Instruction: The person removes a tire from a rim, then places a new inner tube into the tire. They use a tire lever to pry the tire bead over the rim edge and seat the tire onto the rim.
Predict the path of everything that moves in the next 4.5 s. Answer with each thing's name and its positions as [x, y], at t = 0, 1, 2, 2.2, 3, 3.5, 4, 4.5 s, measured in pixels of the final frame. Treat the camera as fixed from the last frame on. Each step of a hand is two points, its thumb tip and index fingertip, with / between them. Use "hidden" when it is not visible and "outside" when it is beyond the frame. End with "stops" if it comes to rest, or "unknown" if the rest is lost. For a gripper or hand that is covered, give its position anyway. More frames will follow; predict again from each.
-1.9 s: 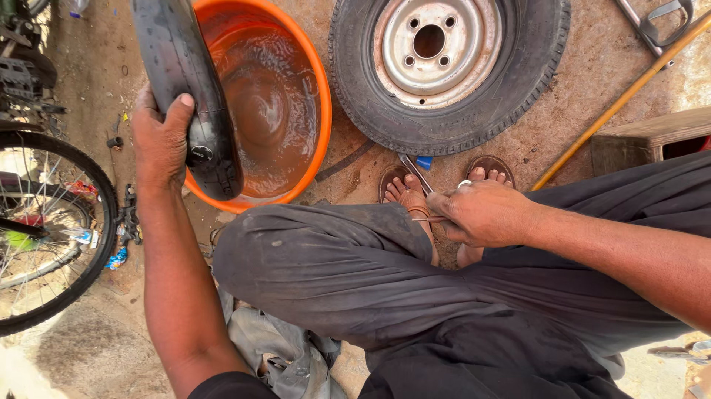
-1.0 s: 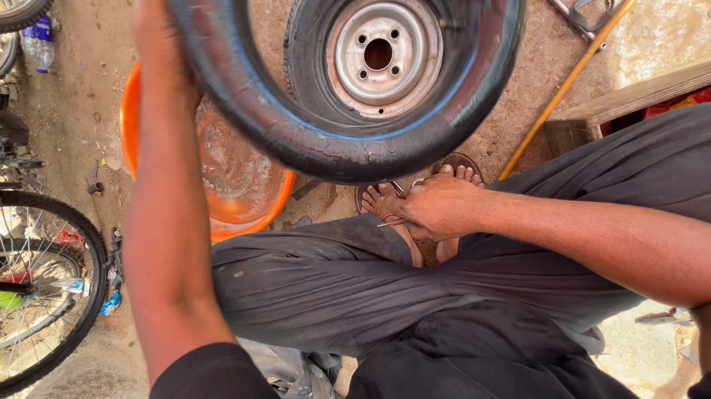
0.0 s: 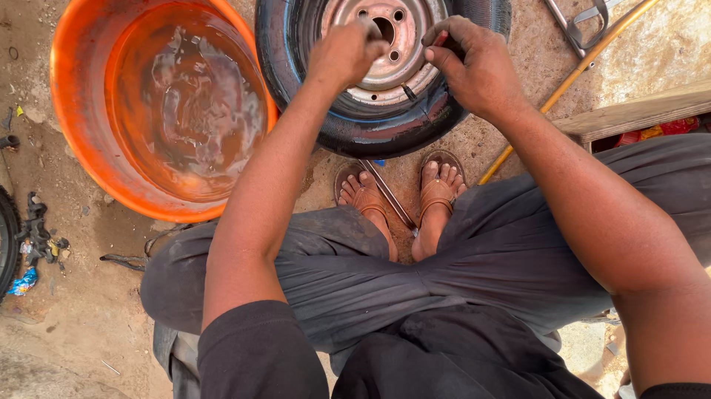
small red-handled valve tool: [440, 40] [395, 53] [383, 67] [382, 64] [382, 57] [382, 61] stops
left hand: [379, 54]/[366, 46] [410, 96]/[410, 88] [375, 42]/[374, 49] [375, 39]/[371, 52] [368, 34]/[377, 47] stops
right hand: [428, 51]/[435, 34] [389, 52]/[401, 52] [375, 74]/[390, 63] [375, 80]/[394, 65] [376, 77]/[388, 68] [377, 87]/[391, 67] [388, 94]/[388, 63] [393, 97]/[390, 68]

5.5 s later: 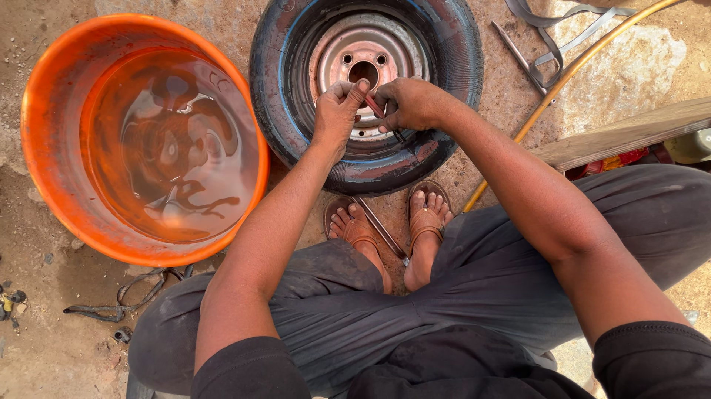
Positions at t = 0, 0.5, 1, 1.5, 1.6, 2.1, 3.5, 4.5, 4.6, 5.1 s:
small red-handled valve tool: [375, 107] [375, 106] [376, 107] [377, 110] [377, 108] [376, 111] [374, 102] [355, 77] [350, 77] hidden
right hand: [384, 134]/[377, 106] [384, 133]/[381, 111] [386, 134]/[384, 115] [386, 134]/[383, 116] [386, 133]/[383, 116] [386, 134]/[384, 117] [385, 132]/[382, 112] [383, 107]/[386, 94] [382, 104]/[386, 91] [359, 91]/[369, 82]

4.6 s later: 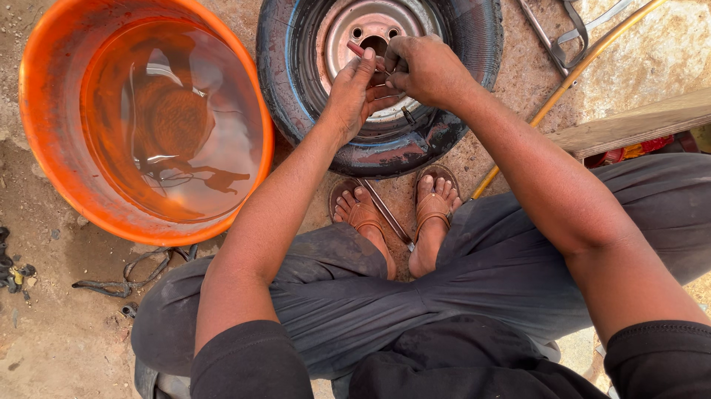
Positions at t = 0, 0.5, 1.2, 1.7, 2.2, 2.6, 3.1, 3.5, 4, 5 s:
black inner tube with blue stripe: [377, 60] [377, 60] [377, 60] [377, 60] [377, 60] [377, 60] [381, 65] [401, 45] [405, 44] [441, 77]
small red-handled valve tool: [359, 51] hidden hidden [232, 192] [274, 270] [261, 222] [268, 218] [262, 223] [262, 223] hidden
left hand: [367, 53]/[385, 65] [360, 52]/[377, 70] [292, 15]/[293, 43] [255, 202]/[241, 206] [286, 269]/[274, 275] [273, 226]/[258, 226] [281, 230]/[252, 218] [309, 227]/[287, 214] [355, 197]/[342, 186] [389, 177]/[385, 164]
right hand: [392, 82]/[397, 68] [368, 66]/[379, 57] [365, 46]/[370, 34] [373, 69]/[375, 55] [388, 99]/[389, 84] [403, 115]/[407, 98] [397, 157]/[393, 121] [391, 160]/[383, 128] [377, 155]/[365, 113] [376, 71]/[379, 67]

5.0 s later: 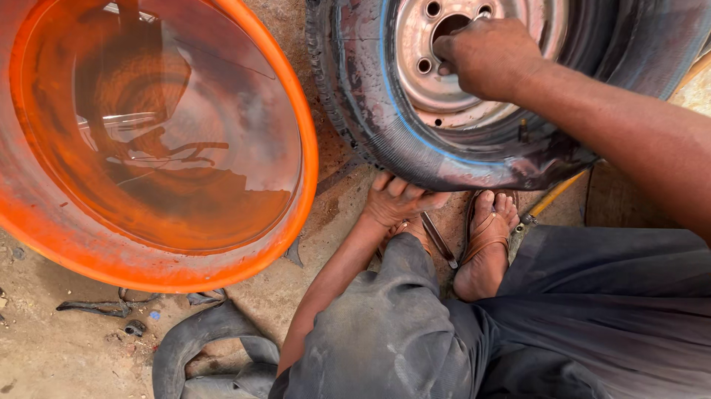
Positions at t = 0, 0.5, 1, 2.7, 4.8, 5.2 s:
black inner tube with blue stripe: [517, 67] [505, 51] [493, 33] [481, 62] [467, 71] [467, 71]
tire on silver steel rim: [455, 44] [484, 13] [481, 43] stops
left hand: [446, 193]/[451, 188] [493, 150]/[490, 131] [405, 60]/[407, 46] [466, 129]/[439, 21] [459, 115]/[435, 31] [464, 105]/[436, 31]

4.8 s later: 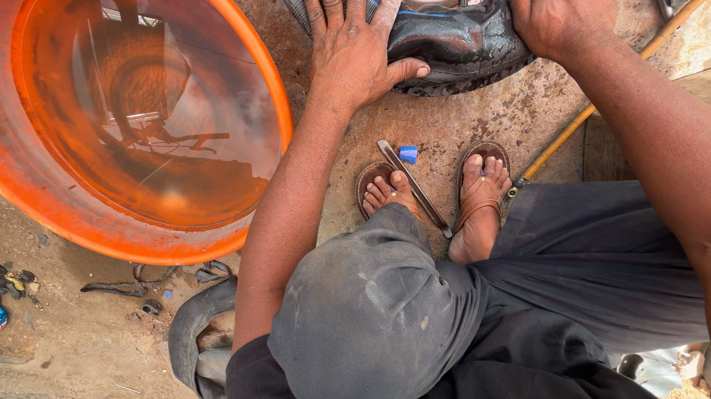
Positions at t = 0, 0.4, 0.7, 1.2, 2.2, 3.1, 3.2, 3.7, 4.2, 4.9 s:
black inner tube with blue stripe: [444, 31] [443, 32] [442, 24] [441, 12] outside stops
flat steel tire lever: [416, 188] [416, 188] [416, 188] [416, 188] [462, 158] [534, 92] [541, 85] [578, 51] [526, 74] [540, 93]

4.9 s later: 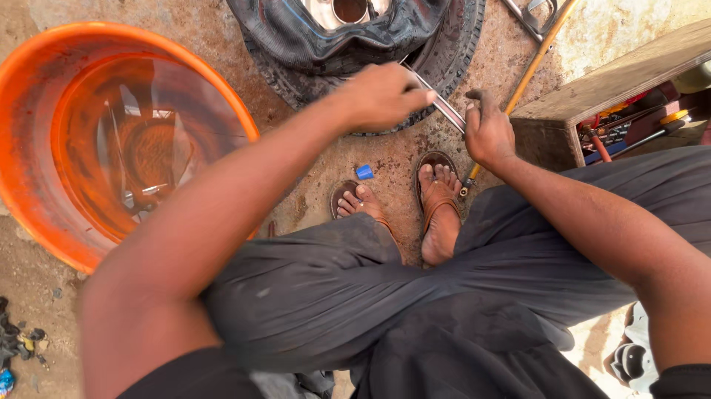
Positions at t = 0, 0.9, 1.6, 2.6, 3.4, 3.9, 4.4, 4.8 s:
slim steel tire lever: [522, 20] outside [480, 121] [393, 110] [387, 102] [379, 101] stops
left hand: [428, 99]/[411, 106] [465, 101]/[449, 104] [478, 102]/[460, 101] [465, 102]/[455, 102] [468, 95]/[458, 93] [465, 98]/[467, 118] [376, 124]/[408, 122] [385, 108]/[406, 119]
right hand: [473, 104]/[473, 94] outside [454, 123]/[453, 110] [395, 139]/[404, 109] [389, 126]/[388, 91] [378, 134]/[380, 97] [383, 135]/[384, 103] [401, 117]/[418, 89]

